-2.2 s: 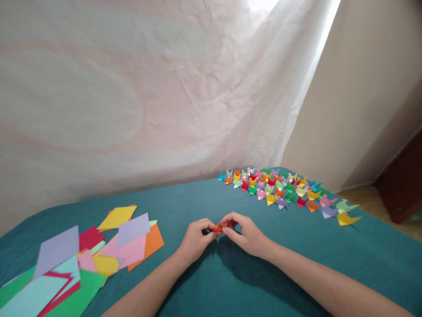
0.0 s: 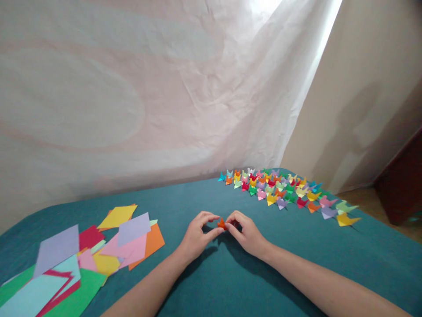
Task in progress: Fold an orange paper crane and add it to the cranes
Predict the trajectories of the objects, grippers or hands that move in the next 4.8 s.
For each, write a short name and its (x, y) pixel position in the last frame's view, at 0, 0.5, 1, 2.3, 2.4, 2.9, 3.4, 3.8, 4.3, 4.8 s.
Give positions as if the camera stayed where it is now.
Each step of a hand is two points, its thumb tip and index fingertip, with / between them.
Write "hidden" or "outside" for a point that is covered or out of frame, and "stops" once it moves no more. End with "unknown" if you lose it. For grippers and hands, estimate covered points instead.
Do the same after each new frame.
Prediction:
orange paper crane: (222, 225) (222, 228) (224, 228) (223, 229) (223, 229) (246, 216) (297, 201) (292, 206) stops
left hand: (222, 230)/(222, 219) (219, 231)/(222, 230) (219, 233)/(223, 231) (215, 234)/(221, 231) (216, 232)/(221, 231) (211, 229)/(219, 224) (211, 229)/(220, 224) stops
right hand: (228, 225)/(228, 227) (225, 230)/(225, 232) (223, 237)/(222, 229) (224, 239)/(223, 230) (224, 238)/(224, 230) (250, 217)/(249, 219) (302, 202)/(301, 204) (297, 207)/(296, 209) (296, 207)/(296, 208) (286, 205)/(284, 201)

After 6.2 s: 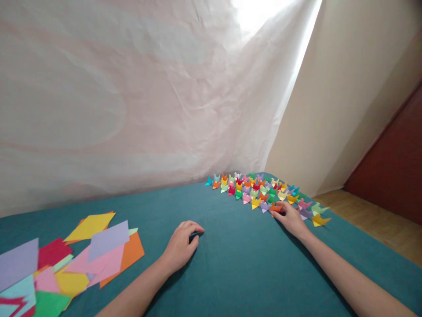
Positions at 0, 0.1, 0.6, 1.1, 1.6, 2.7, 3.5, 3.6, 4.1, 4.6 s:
orange paper crane: (275, 209) (276, 209) (232, 240) (216, 242) (215, 243) (211, 240) stops
left hand: (196, 238)/(205, 235) (196, 238)/(205, 234) (209, 242)/(211, 236) (210, 245)/(213, 244) (210, 245)/(213, 245) (206, 239)/(208, 242) (209, 244)/(210, 237) (208, 244)/(210, 238) (202, 241)/(208, 236) (196, 238)/(206, 234)
right hand: (273, 212)/(276, 204) (275, 210)/(277, 204) (233, 239)/(229, 228) (218, 245)/(213, 232) (217, 250)/(213, 233) (212, 240)/(213, 241) (211, 249)/(208, 238) (210, 250)/(207, 239) (210, 255)/(208, 232) (216, 239)/(213, 241)

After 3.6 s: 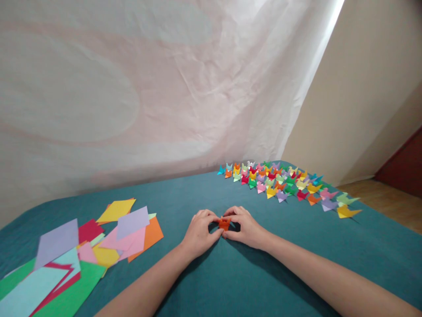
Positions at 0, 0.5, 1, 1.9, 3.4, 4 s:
orange paper crane: (225, 225) (224, 225) (224, 227) (301, 195) (292, 204) (292, 204)
left hand: (221, 230)/(224, 224) (215, 227)/(221, 222) (210, 224)/(219, 220) (209, 224)/(219, 220) (209, 228)/(220, 223) (186, 220)/(191, 210)
right hand: (224, 235)/(221, 224) (224, 239)/(221, 218) (229, 225)/(226, 227) (305, 196)/(302, 197) (297, 199)/(300, 193) (224, 242)/(218, 243)

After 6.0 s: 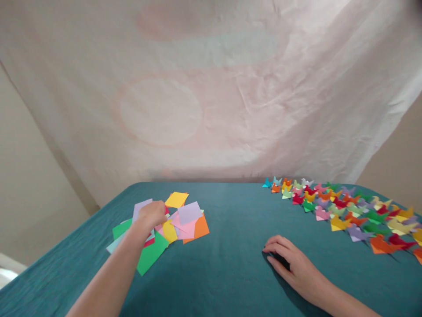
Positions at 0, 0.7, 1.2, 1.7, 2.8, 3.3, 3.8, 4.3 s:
pale green paper square: hidden hidden (172, 203) (223, 212) (264, 240) (263, 237) (263, 250) (265, 250)
right hand: (272, 259)/(265, 257) (272, 259)/(265, 257) (272, 258)/(265, 257) (271, 258)/(264, 249) (276, 246)/(280, 261) (281, 247)/(277, 248) (285, 250)/(279, 252) (288, 252)/(289, 262)

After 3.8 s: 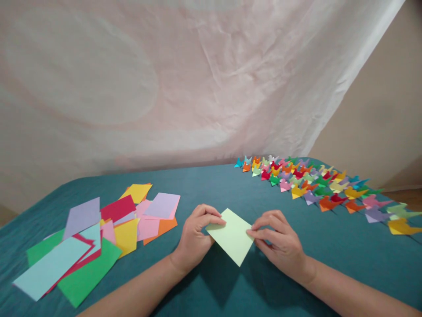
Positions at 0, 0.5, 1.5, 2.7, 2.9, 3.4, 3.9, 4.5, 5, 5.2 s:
pale green paper square: (233, 236) (235, 236) (237, 230) (230, 231) (231, 224) (236, 226) (235, 228) (234, 225) stops
left hand: (224, 230)/(226, 227) (224, 230)/(226, 238) (227, 227)/(227, 235) (220, 216)/(217, 233) (221, 217)/(225, 221) (227, 227)/(225, 236) (226, 230)/(228, 228) (246, 267)/(243, 236) unknown
right hand: (255, 232)/(249, 237) (257, 234)/(258, 245) (249, 230)/(252, 243) (246, 242)/(237, 235) (245, 234)/(239, 234) (247, 225)/(249, 238) (243, 227)/(248, 237) (242, 225)/(245, 228) (244, 224)/(242, 224) (245, 235)/(237, 231)

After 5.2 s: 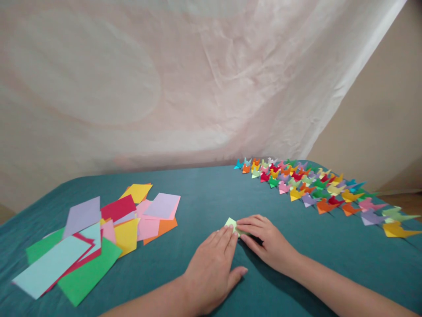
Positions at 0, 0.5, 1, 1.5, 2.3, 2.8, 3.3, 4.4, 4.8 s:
left hand: (246, 272)/(241, 236) (246, 270)/(241, 236) (247, 271)/(240, 236) (245, 267)/(240, 236) (237, 256)/(238, 235) (239, 258)/(238, 235) (241, 259)/(241, 239) (234, 253)/(230, 245) (221, 253)/(219, 252)
right hand: (245, 236)/(236, 232) (243, 236)/(235, 234) (244, 236)/(236, 235) (245, 238)/(236, 232) (256, 245)/(236, 236) (262, 241)/(245, 236) (265, 240)/(256, 238) (251, 243)/(244, 238) (255, 241)/(251, 240)

